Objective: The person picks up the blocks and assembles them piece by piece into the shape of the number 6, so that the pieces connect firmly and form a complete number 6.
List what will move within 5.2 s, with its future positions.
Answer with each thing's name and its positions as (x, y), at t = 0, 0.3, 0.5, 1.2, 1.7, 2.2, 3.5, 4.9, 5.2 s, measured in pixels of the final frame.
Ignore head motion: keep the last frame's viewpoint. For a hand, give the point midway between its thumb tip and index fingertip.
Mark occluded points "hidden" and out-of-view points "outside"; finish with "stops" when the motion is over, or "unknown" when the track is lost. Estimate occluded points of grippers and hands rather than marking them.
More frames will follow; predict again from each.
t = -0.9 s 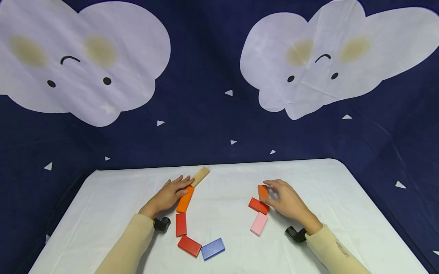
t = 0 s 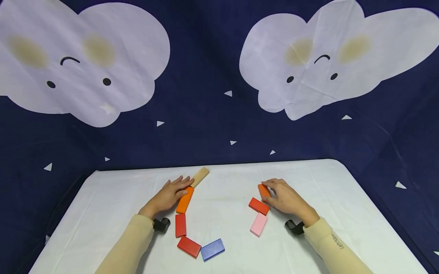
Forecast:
small orange block: (264, 192) (265, 192) (265, 193) (258, 199) (243, 213) (237, 218) (230, 229) (230, 234) (230, 234)
right hand: (263, 191) (264, 192) (265, 192) (257, 198) (243, 213) (236, 218) (228, 232) (236, 227) (250, 210)

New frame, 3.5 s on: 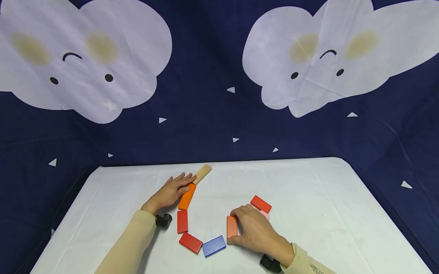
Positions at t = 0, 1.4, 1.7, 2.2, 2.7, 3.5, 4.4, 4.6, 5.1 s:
red block: (261, 204) (261, 204) (261, 204) (261, 204) (258, 202) (259, 201) (256, 198) (255, 198) (243, 200)
right hand: (230, 230) (238, 225) (252, 208) (265, 201) (263, 201) (261, 201) (256, 199) (255, 199) (243, 202)

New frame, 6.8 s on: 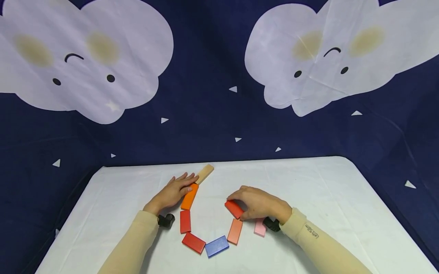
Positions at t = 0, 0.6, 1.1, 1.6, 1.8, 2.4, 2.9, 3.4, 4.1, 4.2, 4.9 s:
pink block: (261, 226) (261, 226) (261, 226) (261, 226) (261, 226) (261, 226) (261, 223) (261, 223) (263, 217) (261, 216) (244, 203)
right hand: (235, 210) (236, 209) (236, 208) (247, 206) (252, 206) (260, 215) (262, 222) (259, 225) (260, 217) (259, 216) (242, 204)

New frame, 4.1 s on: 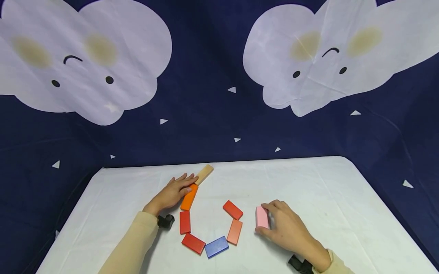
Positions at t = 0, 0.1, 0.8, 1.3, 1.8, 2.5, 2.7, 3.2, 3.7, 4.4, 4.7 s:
pink block: (262, 218) (261, 217) (244, 203) (229, 199) (219, 200) (211, 204) (208, 206) (205, 208) (203, 209) stops
right hand: (260, 218) (258, 217) (241, 204) (227, 200) (217, 200) (208, 206) (206, 209) (209, 210) (207, 207) (204, 205) (215, 200)

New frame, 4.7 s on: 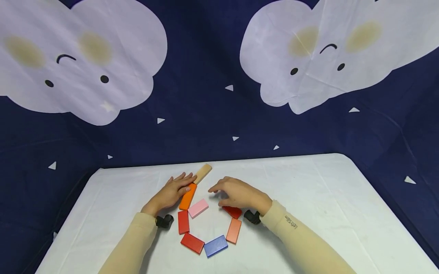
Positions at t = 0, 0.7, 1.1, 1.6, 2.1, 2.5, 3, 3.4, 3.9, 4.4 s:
red block: (232, 211) (232, 211) (231, 210) (231, 209) (224, 205) (220, 206) stops
right hand: (214, 199) (233, 208) (234, 208) (233, 209) (225, 205) (221, 206) (219, 205) (224, 203) (234, 219) (233, 233)

